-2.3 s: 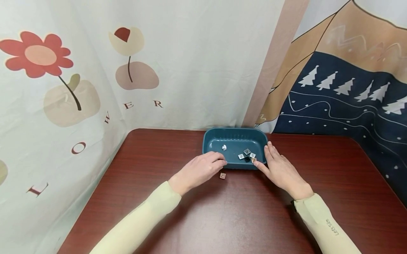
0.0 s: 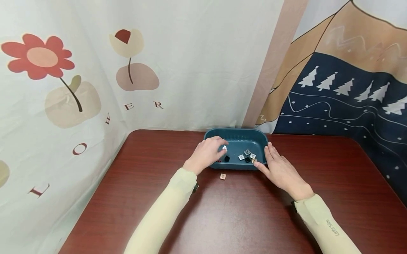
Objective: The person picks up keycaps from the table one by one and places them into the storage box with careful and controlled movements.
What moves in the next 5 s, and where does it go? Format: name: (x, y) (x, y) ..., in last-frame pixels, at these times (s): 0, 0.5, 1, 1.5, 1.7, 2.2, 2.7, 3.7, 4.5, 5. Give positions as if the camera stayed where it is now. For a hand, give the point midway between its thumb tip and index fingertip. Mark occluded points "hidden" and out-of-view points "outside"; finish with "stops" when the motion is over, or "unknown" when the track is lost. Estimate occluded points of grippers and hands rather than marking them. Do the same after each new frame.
tan keycap: (223, 176) (223, 176) (223, 176) hidden hidden hidden hidden hidden hidden (223, 149)
left hand: (222, 149) (222, 154) (224, 168) (225, 182) (223, 185) (223, 185) (217, 185) (216, 182) (219, 154) (219, 151)

